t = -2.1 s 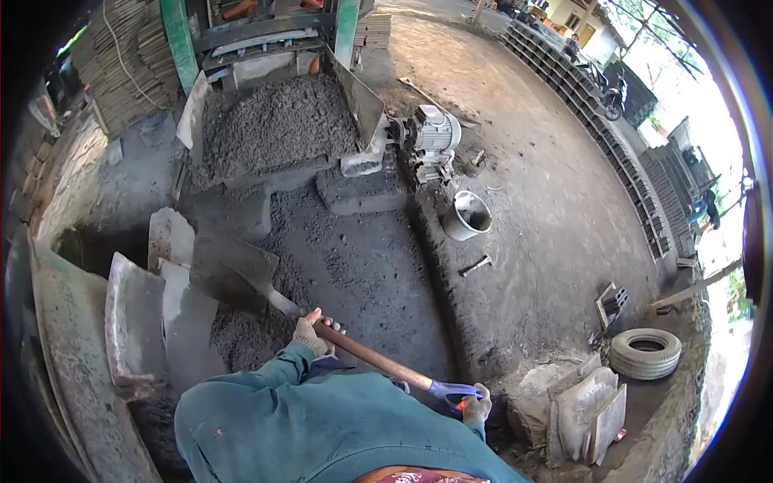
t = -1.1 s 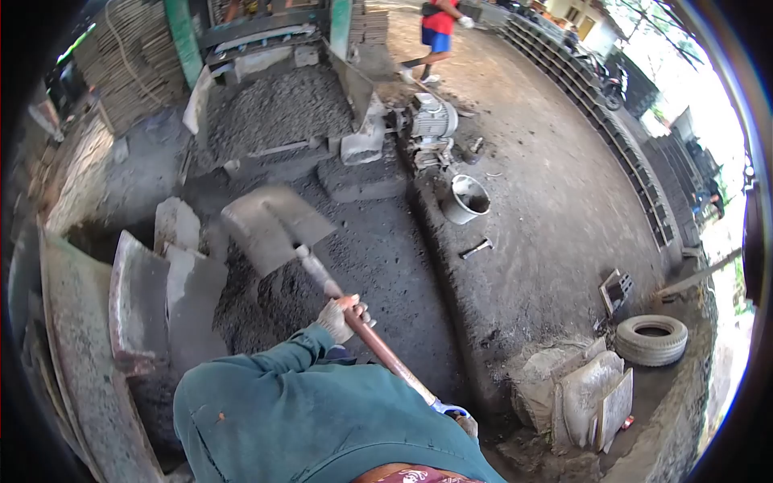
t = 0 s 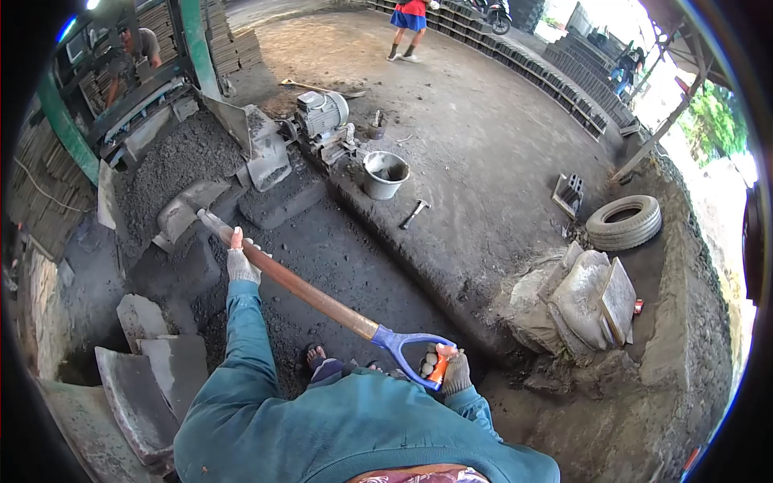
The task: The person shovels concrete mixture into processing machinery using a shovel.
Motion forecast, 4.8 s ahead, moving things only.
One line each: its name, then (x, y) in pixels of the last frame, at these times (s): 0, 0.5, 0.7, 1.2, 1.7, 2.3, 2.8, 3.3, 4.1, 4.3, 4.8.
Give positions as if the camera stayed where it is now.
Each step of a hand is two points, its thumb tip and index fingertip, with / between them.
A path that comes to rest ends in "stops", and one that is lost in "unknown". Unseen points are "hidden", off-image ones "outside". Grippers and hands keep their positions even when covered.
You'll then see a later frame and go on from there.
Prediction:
wooden shovel with blue handle: (290, 281) (291, 278) (276, 266) (206, 198) (234, 184) (231, 184) (240, 145) (149, 146) (233, 237) (281, 309) (203, 360)
left hand: (236, 229)/(247, 238) (229, 241)/(260, 240) (222, 240)/(250, 235) (176, 181)/(196, 181) (188, 164)/(210, 161) (199, 159)/(217, 162) (190, 137)/(210, 136) (149, 178)/(172, 158) (214, 225)/(221, 223) (249, 301)/(256, 306) (199, 379)/(206, 378)
right hand: (441, 346)/(435, 351) (443, 340)/(440, 344) (445, 339)/(442, 344) (320, 264)/(324, 273) (382, 254)/(381, 251) (330, 251)/(332, 255) (485, 169)/(492, 150) outside (382, 251)/(385, 252) (406, 241)/(404, 241) (225, 343)/(196, 305)

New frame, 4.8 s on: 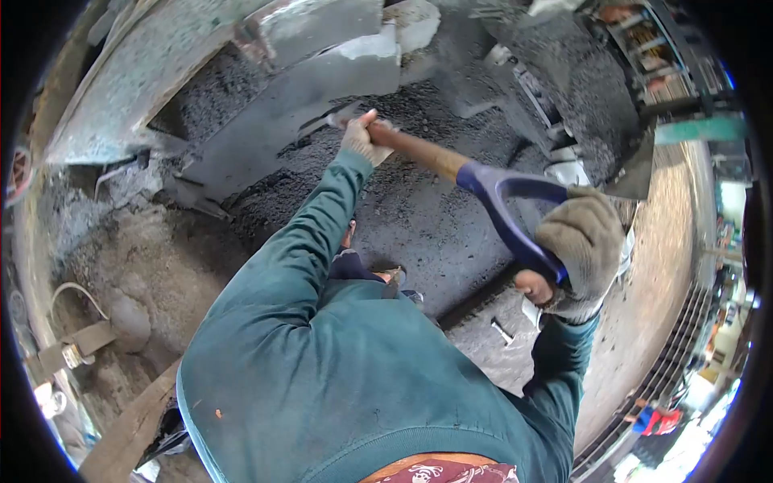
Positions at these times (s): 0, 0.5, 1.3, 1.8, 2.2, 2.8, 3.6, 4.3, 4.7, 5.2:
wooden shovel with blue handle: (420, 150) (354, 139) (478, 256) (393, 229) (422, 207) (433, 264) (406, 245) (444, 234) (453, 268) (391, 250)
left hand: (373, 111)/(373, 120) (361, 127)/(366, 132) (496, 260)/(496, 268) (395, 207)/(393, 210) (457, 202)/(449, 206) (445, 267)/(440, 270) (409, 236)/(408, 237) (453, 220)/(451, 227) (461, 263)/(460, 267) (391, 236)/(389, 238)
right hand: (506, 290)/(550, 237) (373, 207)/(378, 175) (545, 366)/(540, 363) (435, 308)/(438, 307) (429, 322)/(429, 320) (455, 373)/(454, 376) (432, 340)/(434, 339) (472, 333)/(468, 331) (512, 334)/(513, 333) (435, 313)/(437, 312)

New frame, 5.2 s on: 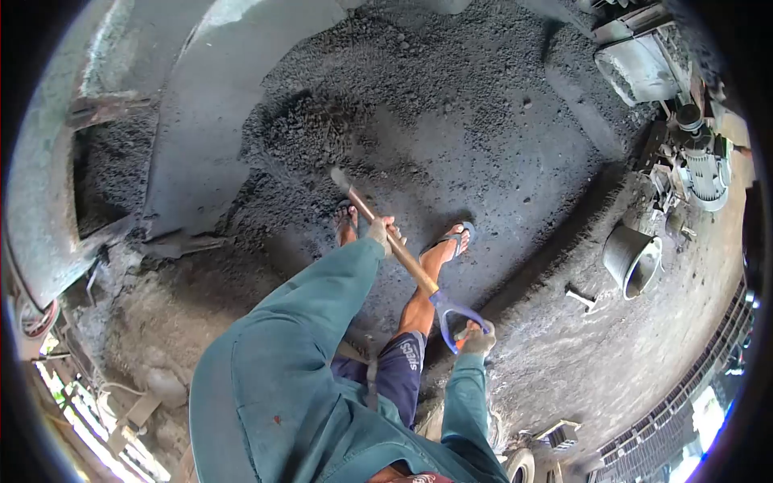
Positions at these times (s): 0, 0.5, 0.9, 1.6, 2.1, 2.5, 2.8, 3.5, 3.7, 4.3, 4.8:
wooden shovel with blue handle: (393, 242) (423, 267) hidden (207, 345) (85, 311) (175, 312) (265, 330) (329, 289) (324, 287) (364, 361) (670, 412)
left hand: (392, 218)/(390, 221) (464, 272)/(450, 283) unknown
right hand: (472, 322)/(475, 320) (484, 410)/(482, 407) outside outside (85, 409)/(75, 405) (208, 407)/(200, 399) (397, 424)/(409, 414) (388, 357)/(392, 352) (386, 348)/(389, 343) (451, 433)/(454, 433) outside/(524, 481)

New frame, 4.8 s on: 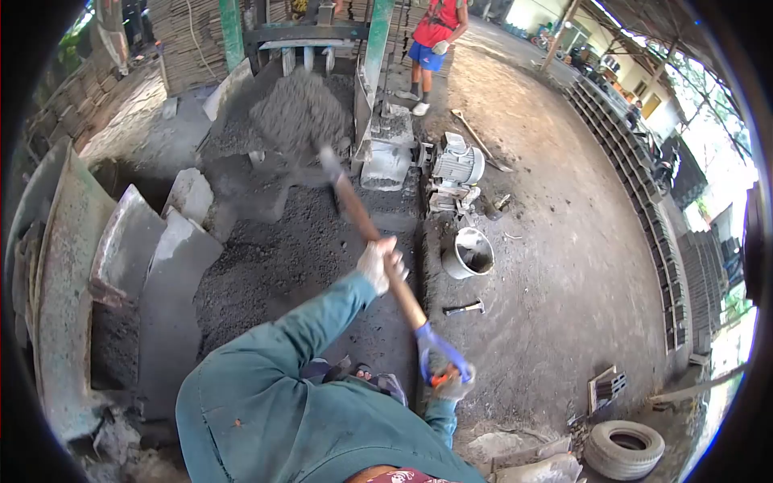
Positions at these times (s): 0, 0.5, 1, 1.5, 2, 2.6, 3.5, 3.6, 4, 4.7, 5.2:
wooden shovel with blue handle: (372, 235) (302, 172) (295, 201) (325, 322) (332, 338) (336, 351) (318, 331) (314, 326) (306, 315) (340, 339) (359, 350)
left hand: (391, 239)/(387, 251) (301, 150)/(308, 161) (288, 170)/(290, 185) (279, 303)/(280, 309) (294, 317)/(295, 322) (306, 315)/(307, 320) (284, 293)/(285, 300) (281, 289)/(282, 295) (282, 280)/(283, 286) (355, 326)/(354, 332) (366, 344)/(367, 347)
right hand: (454, 364)/(456, 365) (339, 303)/(338, 308) (374, 329)/(374, 326) unknown

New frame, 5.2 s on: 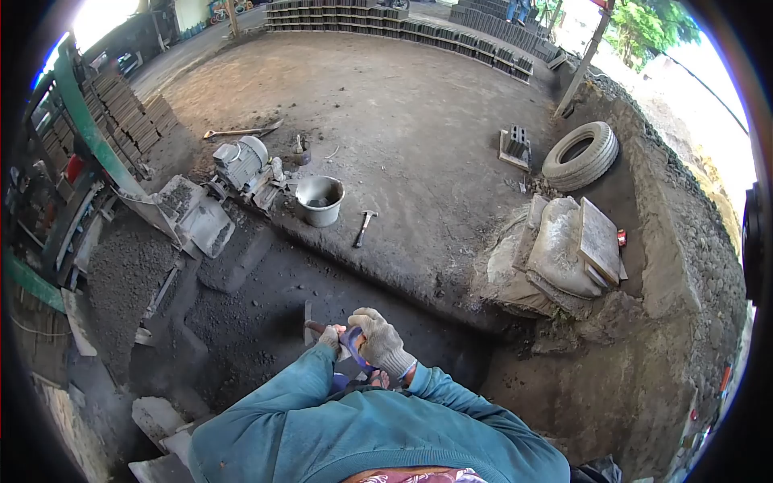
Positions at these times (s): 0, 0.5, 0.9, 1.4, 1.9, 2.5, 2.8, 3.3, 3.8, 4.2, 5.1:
wooden shovel with blue handle: (338, 333) (322, 331) (286, 338) (273, 369) (319, 402) (216, 354) (205, 341) (201, 341) (149, 316) (126, 303) (166, 292)
left hand: (341, 326)/(344, 327) (325, 321)/(334, 321) (300, 327)/(301, 331) (277, 352)/(283, 354) (283, 390)/(289, 394) (182, 329)/(190, 336) (182, 320)/(186, 323) (169, 318)/(174, 326) (131, 297)/(132, 300) (109, 273)/(111, 277) (152, 267)/(158, 269)
right hand: (361, 335)/(353, 321) (334, 329)/(325, 314) (272, 339)/(271, 317) (274, 377)/(277, 353) (428, 371)/(423, 356) (384, 378)/(385, 382) (374, 369)/(376, 377) (372, 368)/(375, 370) (268, 358)/(271, 360) (186, 331)/(190, 328) (257, 328)/(257, 327)

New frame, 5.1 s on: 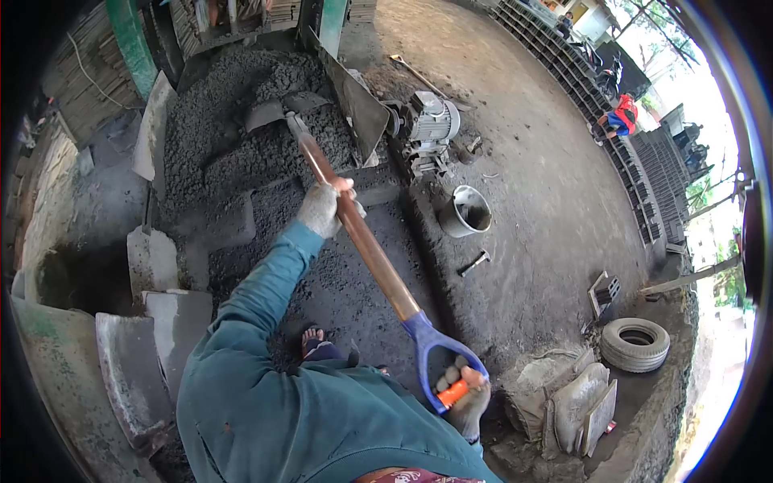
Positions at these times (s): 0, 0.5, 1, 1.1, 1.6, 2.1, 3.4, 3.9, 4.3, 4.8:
wooden shovel with blue handle: (360, 235) (377, 242) (407, 293) (393, 276) (430, 252) (295, 232) (339, 421) (385, 344) (323, 345) (333, 387)
left hand: (346, 180)/(346, 184) (354, 179)/(354, 191) (402, 255)/(400, 262) (378, 225)/(375, 230) (350, 170)/(388, 194) (226, 202)/(292, 190) (280, 423)/(287, 426) (386, 332)/(389, 336) (312, 337)/(314, 340) (331, 374)/(335, 378)
right hand: (466, 370)/(459, 364) (479, 362)/(474, 361) (515, 440)/(511, 438) (499, 429)/(496, 425) (626, 404)/(628, 391) unknown

